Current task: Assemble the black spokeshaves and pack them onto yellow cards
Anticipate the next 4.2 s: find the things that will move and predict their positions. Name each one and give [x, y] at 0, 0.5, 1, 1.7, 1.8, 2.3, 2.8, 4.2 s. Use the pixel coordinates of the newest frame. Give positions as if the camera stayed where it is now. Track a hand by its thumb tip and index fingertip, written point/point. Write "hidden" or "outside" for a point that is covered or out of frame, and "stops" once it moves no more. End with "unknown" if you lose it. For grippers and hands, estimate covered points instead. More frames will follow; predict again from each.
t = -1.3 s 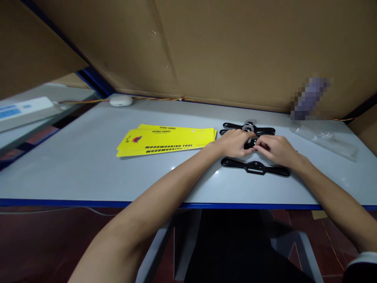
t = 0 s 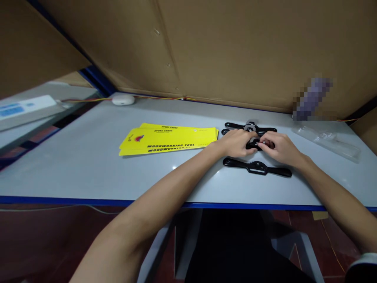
right hand: [260, 144]/[262, 147] [259, 148]/[261, 150] [258, 143]/[261, 147] [264, 148]/[257, 149] [263, 149]/[254, 148] [264, 146]/[253, 146] [263, 149]/[256, 151] [261, 147]/[253, 147]

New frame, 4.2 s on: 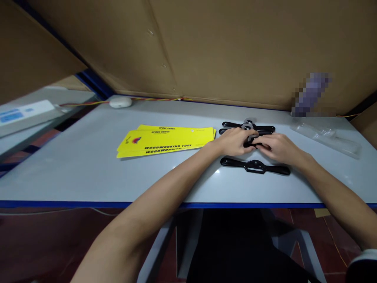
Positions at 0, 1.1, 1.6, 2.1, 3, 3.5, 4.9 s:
slotted steel blade: hidden hidden hidden [279, 139] [278, 139] [280, 139] [258, 160]
left hand: [253, 148]/[257, 136] [251, 146]/[253, 138] [243, 139]/[245, 129] [252, 174]/[246, 163] [253, 169]/[247, 164] stops
right hand: [259, 146]/[252, 146] [252, 143]/[256, 146] [272, 135]/[276, 139] [275, 145]/[279, 140] [279, 145]/[276, 137] [280, 144]/[278, 135] [262, 161]/[262, 165]

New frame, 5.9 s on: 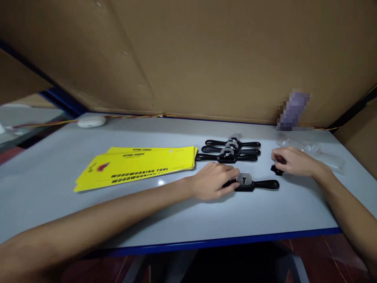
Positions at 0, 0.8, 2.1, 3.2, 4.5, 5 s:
black cap iron: [277, 170] [277, 170] hidden hidden [245, 180] [246, 179]
small silver thumbscrew: hidden [274, 153] hidden hidden [244, 180] [247, 171]
left hand: [237, 183]/[230, 183] [239, 191]/[245, 173] [240, 187]/[239, 175] [239, 187]/[239, 175] [240, 179]/[240, 174] [240, 179]/[239, 174]
right hand: [277, 164]/[278, 163] [277, 154]/[273, 155] [243, 176]/[235, 176] [248, 183]/[234, 179] [250, 180]/[244, 184] [253, 171]/[248, 172]

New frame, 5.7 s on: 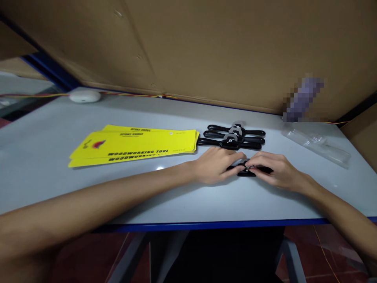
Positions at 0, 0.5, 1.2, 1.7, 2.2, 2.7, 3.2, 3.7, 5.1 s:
left hand: [243, 167]/[242, 164] [245, 170]/[241, 163] [242, 172]/[247, 158] [242, 173]/[243, 161] [241, 173]/[245, 159] [241, 173]/[247, 157] [240, 173]/[247, 158] [242, 173]/[243, 163] [242, 173]/[240, 167]
right hand: [253, 169]/[245, 170] [251, 172]/[243, 175] [250, 171]/[238, 169] [246, 169]/[244, 167] [247, 167]/[248, 168] [250, 167]/[251, 172] [250, 172]/[241, 170] [256, 170]/[255, 174] [262, 168]/[257, 170]

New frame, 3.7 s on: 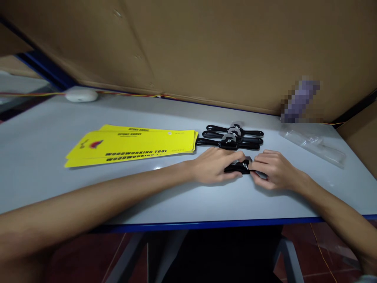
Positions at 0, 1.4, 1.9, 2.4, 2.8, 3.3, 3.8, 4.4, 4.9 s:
right hand: [254, 170]/[253, 174] [260, 168]/[255, 170] [255, 173]/[245, 174] [257, 168]/[244, 168] [256, 167]/[248, 168] [254, 166]/[250, 169] [250, 170]/[250, 175] [247, 167]/[242, 164] [246, 164]/[250, 170]

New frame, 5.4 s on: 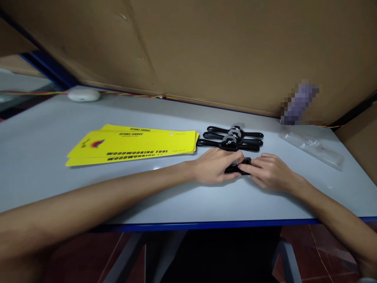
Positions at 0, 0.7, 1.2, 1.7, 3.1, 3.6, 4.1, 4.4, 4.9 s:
black spokeshave: [242, 167] [242, 169] [242, 167] [242, 166] [243, 165] [244, 164] [234, 162] [227, 157] [232, 159]
slotted steel blade: hidden [239, 162] [239, 161] [239, 160] hidden hidden [235, 155] [228, 151] [233, 152]
black cap iron: [244, 163] [243, 168] [243, 166] [242, 164] [244, 163] [244, 163] [234, 161] [228, 157] [232, 158]
small silver thumbscrew: hidden [246, 167] [246, 166] [246, 164] hidden hidden [234, 161] [228, 154] [233, 156]
left hand: [239, 174]/[237, 166] [240, 174]/[242, 161] [240, 174]/[244, 160] [239, 171]/[246, 159] [240, 169]/[248, 155] [240, 168]/[248, 153] [225, 169]/[231, 152] [217, 163]/[216, 153] [220, 165]/[216, 159]
right hand: [251, 170]/[239, 169] [251, 170]/[242, 168] [246, 168]/[249, 169] [245, 164]/[251, 166] [249, 160]/[251, 165] [250, 159]/[252, 164] [245, 145]/[250, 156] [288, 127]/[288, 132] [293, 127]/[296, 135]

